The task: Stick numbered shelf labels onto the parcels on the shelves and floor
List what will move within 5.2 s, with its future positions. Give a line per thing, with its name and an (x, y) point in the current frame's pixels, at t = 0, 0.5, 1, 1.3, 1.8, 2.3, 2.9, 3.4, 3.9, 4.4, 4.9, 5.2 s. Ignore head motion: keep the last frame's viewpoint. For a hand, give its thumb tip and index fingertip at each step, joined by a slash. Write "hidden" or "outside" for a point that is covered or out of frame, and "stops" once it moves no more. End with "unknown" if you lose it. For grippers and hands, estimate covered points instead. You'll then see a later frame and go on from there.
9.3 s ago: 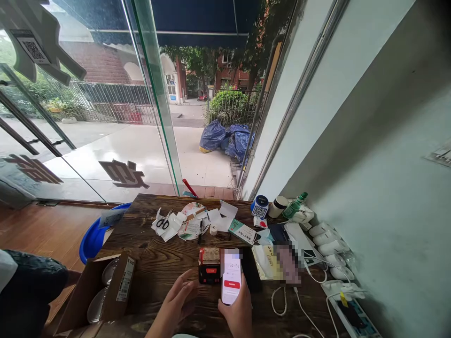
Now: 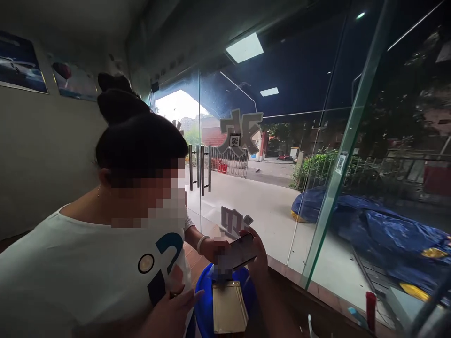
dark-cased smartphone showing a shopping app: (237, 253) (271, 289) outside outside outside outside outside outside outside outside outside outside
right hand: (255, 236)/(249, 229) (293, 261)/(279, 247) (340, 335)/(305, 320) outside outside outside outside outside outside outside outside outside

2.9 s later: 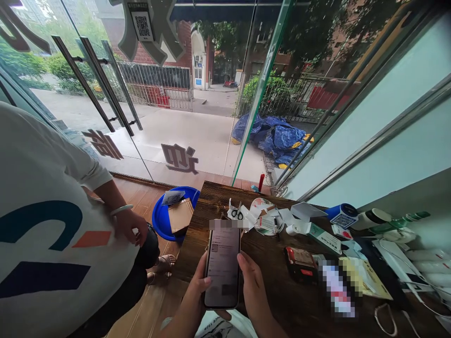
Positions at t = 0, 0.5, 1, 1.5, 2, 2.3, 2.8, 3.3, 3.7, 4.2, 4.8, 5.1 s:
left hand: (207, 277)/(210, 248) (207, 278)/(211, 247) (206, 281)/(213, 250) (202, 285)/(208, 254) (204, 284)/(211, 252) (205, 284)/(212, 251) (201, 282)/(211, 248) (200, 280)/(211, 248) (200, 279)/(212, 247) (198, 279)/(209, 251) (202, 283)/(210, 249) (201, 285)/(211, 250)
right hand: (235, 252)/(225, 252) (240, 255)/(227, 262) (240, 257)/(224, 255) (238, 255)/(224, 252) (242, 289)/(234, 245) (242, 285)/(235, 244) (224, 275)/(242, 253) (233, 291)/(223, 258) (225, 287)/(219, 254) (239, 283)/(232, 251) stops

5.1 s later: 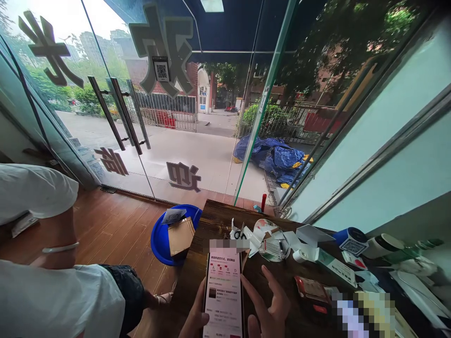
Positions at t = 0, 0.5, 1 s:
right hand: (246, 316)/(239, 277) (240, 323)/(231, 279) (231, 315)/(222, 269)

